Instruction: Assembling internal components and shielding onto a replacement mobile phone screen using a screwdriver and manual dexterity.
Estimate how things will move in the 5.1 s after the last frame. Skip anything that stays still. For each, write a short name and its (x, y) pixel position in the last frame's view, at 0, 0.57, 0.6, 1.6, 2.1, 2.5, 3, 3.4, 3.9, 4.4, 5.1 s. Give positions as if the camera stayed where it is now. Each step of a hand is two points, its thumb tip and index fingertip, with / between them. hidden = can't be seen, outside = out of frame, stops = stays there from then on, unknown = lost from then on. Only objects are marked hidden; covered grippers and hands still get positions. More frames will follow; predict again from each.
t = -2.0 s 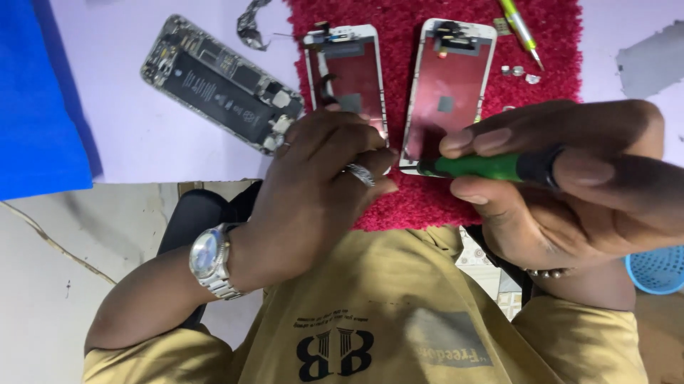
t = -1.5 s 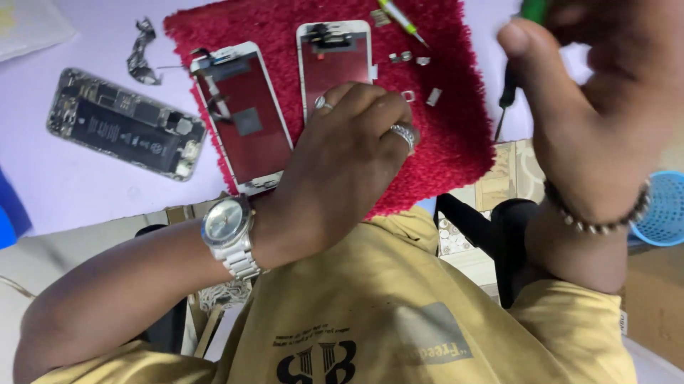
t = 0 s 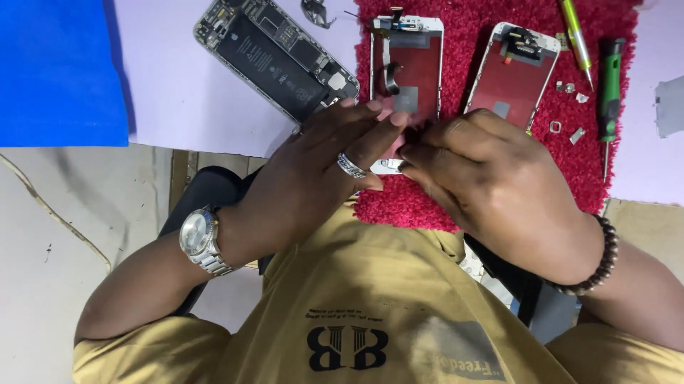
white phone screen with red backing: (406, 94) (406, 96) (406, 96) (404, 97) (408, 100) (414, 99) (409, 101) (404, 100) (404, 100) (404, 100) (413, 106)
small metal home button bracket: (392, 165) (388, 167) (388, 168) (458, 143) (492, 131) (648, 129) (647, 142) stops
left hand: (378, 177)/(396, 124) (382, 176)/(400, 125) (382, 177)/(400, 125) (376, 162)/(405, 139) (373, 160)/(404, 139) (398, 166)/(429, 153) (384, 161)/(409, 133) (385, 223)/(407, 208) (400, 163)/(391, 146) (427, 76)/(386, 87) (403, 103)/(410, 85)
right hand: (406, 172)/(411, 158) (404, 155)/(406, 157) (404, 156)/(408, 161) (416, 158)/(412, 161) (502, 131)/(513, 138) outside/(682, 139) (612, 160)/(620, 159) (414, 254)/(431, 225) (452, 244)/(454, 227) (471, 220)/(478, 215) (466, 223)/(470, 221)

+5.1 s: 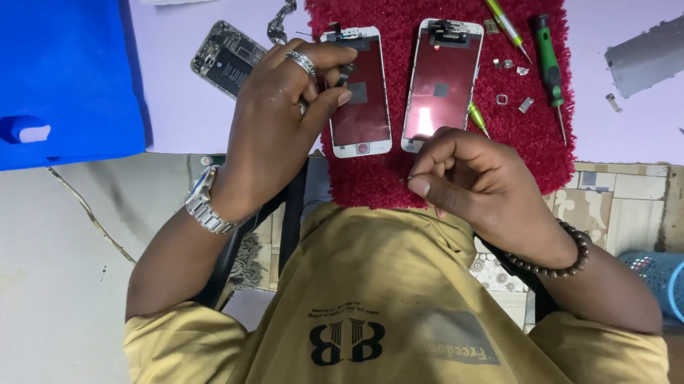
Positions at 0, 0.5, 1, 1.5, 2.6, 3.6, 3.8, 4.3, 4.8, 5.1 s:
left hand: (344, 89)/(340, 70) (324, 14)/(309, 22) (336, 98)/(333, 49) (336, 144)/(338, 119) (338, 168)/(344, 151) (333, 162)/(332, 144) (331, 159)/(332, 141) (331, 159)/(330, 143) stops
right hand: (414, 184)/(416, 181) (391, 199)/(392, 192) (394, 188)/(400, 176) (513, 107)/(528, 104) (490, 109)/(501, 111) (357, 161)/(348, 148) (355, 162)/(348, 147) (358, 171)/(349, 147) (358, 170)/(356, 153) (356, 166)/(357, 151)

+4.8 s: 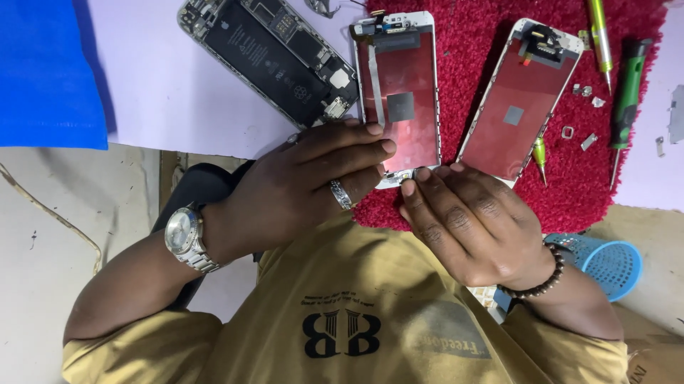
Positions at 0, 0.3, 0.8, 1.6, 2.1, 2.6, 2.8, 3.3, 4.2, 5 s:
left hand: (376, 193)/(383, 174) (375, 189)/(383, 175) (375, 189)/(385, 170) (385, 183)/(385, 168) (384, 186)/(390, 166) (383, 182)/(389, 167) (383, 182)/(389, 166) (383, 182)/(390, 165) (385, 186)/(394, 168) (381, 193)/(394, 172)
right hand: (401, 199)/(406, 183) (402, 198)/(409, 183) (400, 190)/(410, 179) (433, 187)/(443, 178) (409, 201)/(420, 183) (415, 198)/(410, 182) (418, 202)/(403, 181) (400, 198)/(394, 183) (428, 207)/(429, 184) (415, 204)/(414, 181)

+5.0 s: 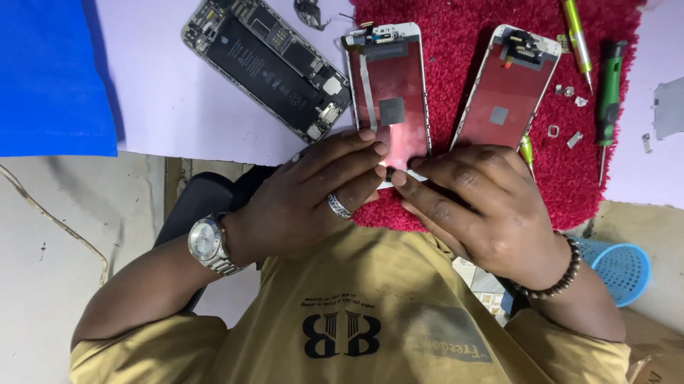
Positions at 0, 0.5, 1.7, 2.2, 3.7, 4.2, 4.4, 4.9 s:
white phone screen with red backing: (389, 105) (389, 106) (428, 160) (454, 250) (447, 236) (457, 252) (456, 257) (470, 264)
left hand: (371, 192)/(383, 171) (377, 187)/(381, 171) (448, 223)/(472, 244) (501, 217)/(497, 181) (482, 204)/(463, 195) (478, 208)/(460, 205) (477, 216)/(460, 212) (489, 243)/(473, 232)
right hand: (404, 201)/(401, 179) (430, 187)/(438, 173) (460, 230)/(443, 178) (507, 248)/(472, 216) (463, 284)/(449, 271) (495, 291)/(486, 283) (497, 276)/(504, 264) (491, 251)/(507, 248)

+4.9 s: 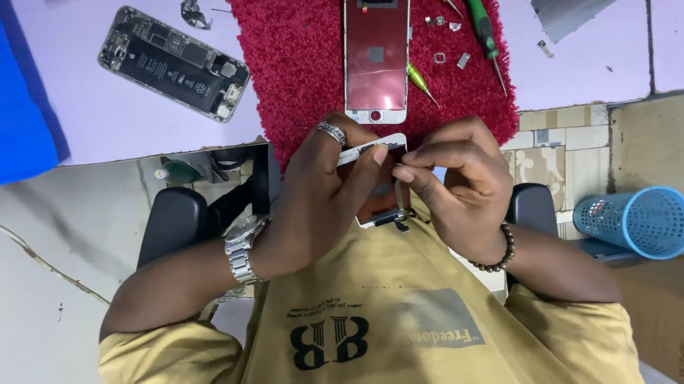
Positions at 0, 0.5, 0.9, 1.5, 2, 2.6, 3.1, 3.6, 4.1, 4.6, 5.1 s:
white phone screen with red backing: (379, 181) (410, 166) (384, 120) (396, 114) (409, 133) (410, 141) (402, 137) (403, 141) (401, 142) (394, 140) (397, 138)
left hand: (377, 150)/(373, 151) (391, 140)/(387, 139) (378, 104)/(385, 105) (376, 125)/(395, 106) (384, 151)/(396, 134) (392, 170)/(402, 147) (397, 183)/(403, 163) (397, 187)/(402, 166) (394, 186)/(402, 168) (393, 190)/(402, 172) (395, 184)/(402, 159)
right hand: (398, 167)/(411, 160) (421, 151)/(435, 140) (413, 107)/(422, 101) (412, 113)/(429, 113) (415, 142)/(452, 128) (423, 149)/(456, 138) (427, 170)/(458, 153) (423, 176)/(452, 153) (422, 177)/(446, 159) (421, 182)/(444, 165) (425, 173)/(443, 150)

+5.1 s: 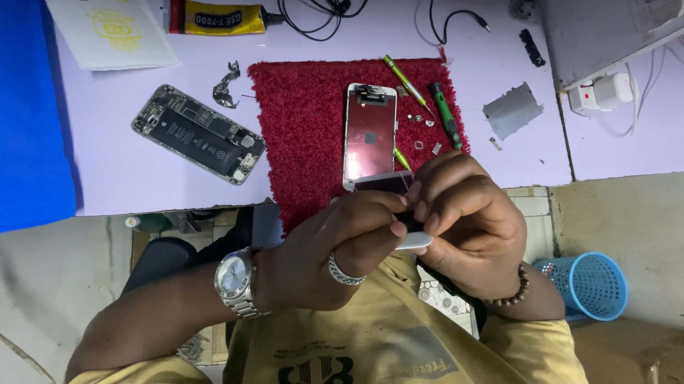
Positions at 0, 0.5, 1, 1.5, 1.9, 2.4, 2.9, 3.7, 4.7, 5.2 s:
white phone screen with red backing: (394, 211) (390, 210) (389, 210) (389, 210) (388, 211) (391, 211) (400, 211) (402, 219) (352, 167) (323, 184)
left hand: (388, 247)/(398, 228) (387, 251)/(399, 237) (390, 255)/(404, 242) (390, 250)/(399, 239) (389, 251)/(399, 238) (389, 244)/(397, 226) (376, 218)/(387, 205) (384, 231)/(401, 209) (295, 143)/(310, 137) (292, 215)/(267, 161)
right hand: (419, 241)/(432, 224) (419, 244)/(433, 233) (429, 239)/(435, 236) (415, 240)/(434, 232) (414, 247)/(432, 233) (415, 241)/(425, 227) (405, 212)/(428, 200) (410, 215)/(428, 205) (348, 209)/(394, 129) (354, 225)/(333, 118)

